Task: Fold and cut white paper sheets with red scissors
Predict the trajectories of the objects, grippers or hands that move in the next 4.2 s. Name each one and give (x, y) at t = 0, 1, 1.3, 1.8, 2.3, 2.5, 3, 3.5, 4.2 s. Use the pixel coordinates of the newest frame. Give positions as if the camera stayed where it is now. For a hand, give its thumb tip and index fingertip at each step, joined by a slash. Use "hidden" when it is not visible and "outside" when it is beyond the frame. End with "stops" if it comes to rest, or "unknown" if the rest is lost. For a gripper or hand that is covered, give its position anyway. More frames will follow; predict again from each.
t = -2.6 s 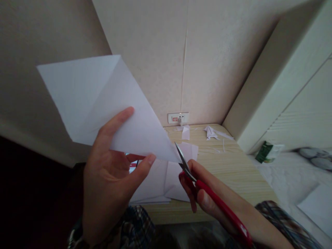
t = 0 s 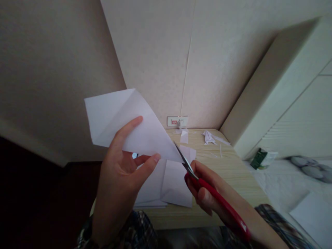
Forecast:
red-handled scissors: (201, 183) (198, 183) (198, 183) (198, 183) (198, 181) (198, 181) (197, 183) (195, 179) (199, 181)
left hand: (161, 156)/(142, 119) (164, 158)/(144, 122) (164, 157)/(144, 122) (165, 158)/(144, 122) (165, 159)/(146, 124) (166, 159)/(148, 125) (165, 160)/(148, 126) (167, 167)/(151, 132) (171, 169)/(154, 131)
right hand: (198, 193)/(195, 192) (194, 191)/(192, 190) (195, 190)/(192, 190) (194, 187)/(191, 187) (191, 185)/(189, 187) (192, 188)/(191, 187) (191, 188)/(189, 188) (187, 183)/(186, 187) (192, 184)/(191, 187)

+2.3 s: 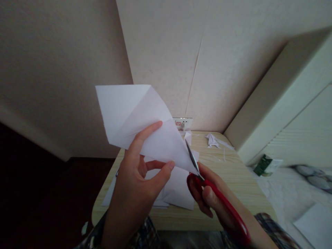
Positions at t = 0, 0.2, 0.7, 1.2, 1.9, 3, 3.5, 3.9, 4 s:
creased white paper sheet: (144, 124) (144, 125) (146, 127) (144, 121) (147, 123) (150, 120) (152, 122) (147, 119) (147, 119)
red-handled scissors: (206, 184) (207, 184) (205, 185) (203, 182) (207, 183) (212, 185) (215, 183) stops
left hand: (175, 160)/(157, 124) (175, 160)/(158, 125) (174, 161)/(158, 127) (176, 168)/(161, 132) (180, 170)/(163, 132) (184, 177)/(171, 138) (187, 177)/(171, 139) (189, 177)/(168, 139) (189, 177)/(167, 140)
right hand: (201, 187)/(196, 189) (202, 190)/(198, 189) (200, 190)/(195, 190) (196, 185)/(192, 189) (201, 187)/(197, 189) (209, 187)/(200, 188) (209, 185)/(204, 190) stops

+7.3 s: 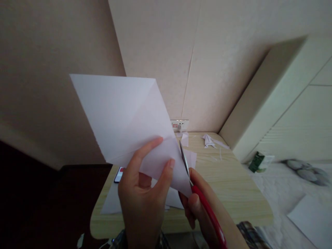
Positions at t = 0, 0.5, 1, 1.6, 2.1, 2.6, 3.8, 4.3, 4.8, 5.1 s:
creased white paper sheet: (137, 128) (141, 129) (159, 142) (179, 151) (187, 161) (198, 172) (185, 185) (194, 182) (201, 175) (189, 167)
red-handled scissors: (196, 190) (200, 176) (209, 175) (209, 175) (214, 180) (216, 191) stops
left hand: (172, 156)/(160, 141) (173, 155)/(163, 141) (165, 157)/(161, 146) (171, 155)/(163, 142) (176, 156)/(175, 154) (186, 165)/(186, 163) (181, 175)/(181, 165) (181, 162)/(180, 166) (190, 168)/(187, 171) (187, 166)/(191, 174)
right hand: (187, 194)/(184, 196) (196, 172)/(194, 182) (210, 178)/(213, 179) (210, 179)/(209, 176) (207, 177)/(204, 167) (229, 174)/(237, 152) (202, 178)/(199, 150) (228, 181)/(206, 159) unknown

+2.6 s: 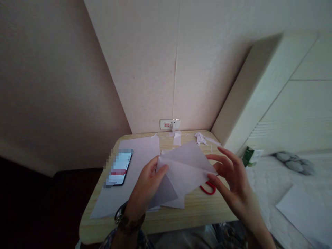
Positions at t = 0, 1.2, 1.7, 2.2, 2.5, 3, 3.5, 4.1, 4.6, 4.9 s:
creased white paper sheet: (182, 172) (167, 185) (177, 181) (185, 174) (173, 166) (175, 165) (176, 180) (180, 194) (182, 186) (182, 186)
left hand: (170, 165)/(171, 163) (165, 176)/(167, 166) (164, 163)/(164, 167) (173, 168)/(171, 171) (171, 166)/(175, 173) (179, 174)/(186, 181) (175, 171)/(176, 171) (179, 173)/(175, 189) (182, 176)/(181, 175) (188, 183)/(181, 169)
right hand: (211, 172)/(217, 150) (182, 177)/(180, 150) (209, 179)/(190, 158) unknown

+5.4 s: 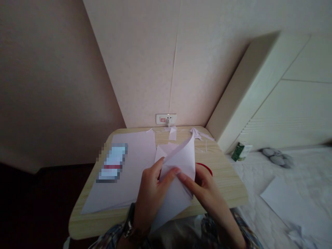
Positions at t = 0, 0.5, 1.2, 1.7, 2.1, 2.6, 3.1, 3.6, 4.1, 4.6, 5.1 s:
creased white paper sheet: (177, 181) (180, 178) (176, 171) (175, 169) (175, 167) (175, 170) stops
left hand: (178, 165)/(174, 171) (173, 164)/(170, 181) (163, 157)/(166, 169) (160, 155)/(165, 162) (160, 155)/(160, 167) (176, 165)/(170, 160) (167, 159)/(162, 163) (162, 161)/(160, 170) stops
right hand: (177, 173)/(175, 172) (179, 169)/(177, 170) (184, 174)/(186, 183) (185, 170)/(192, 180) (183, 172)/(188, 184) (183, 171)/(190, 184) (183, 174)/(191, 187) (181, 173)/(186, 181) (176, 175)/(180, 183) (179, 170)/(181, 179) (178, 165)/(182, 175)

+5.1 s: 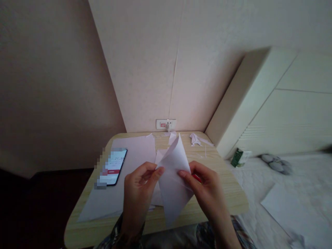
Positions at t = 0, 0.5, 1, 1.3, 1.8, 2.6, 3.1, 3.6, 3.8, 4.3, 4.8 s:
creased white paper sheet: (175, 177) (177, 185) (178, 188) (178, 192) (179, 196) (177, 198) (170, 183) (167, 174) (169, 174) (176, 189) (175, 171)
left hand: (163, 168)/(161, 176) (166, 170)/(165, 179) (166, 173)/(165, 183) (168, 177)/(167, 188) (168, 180)/(166, 190) (170, 181)/(167, 192) (159, 170)/(159, 178) (154, 167)/(153, 174) (156, 170)/(157, 174) (152, 163)/(171, 178) (163, 173)/(165, 173)
right hand: (179, 171)/(182, 180) (182, 173)/(187, 183) (185, 171)/(189, 179) (187, 169)/(191, 174) (198, 162)/(199, 170) (199, 158)/(200, 166) (176, 174)/(178, 186) (172, 183)/(172, 187) (175, 178)/(173, 184) (190, 163)/(182, 162) (189, 161)/(185, 162)

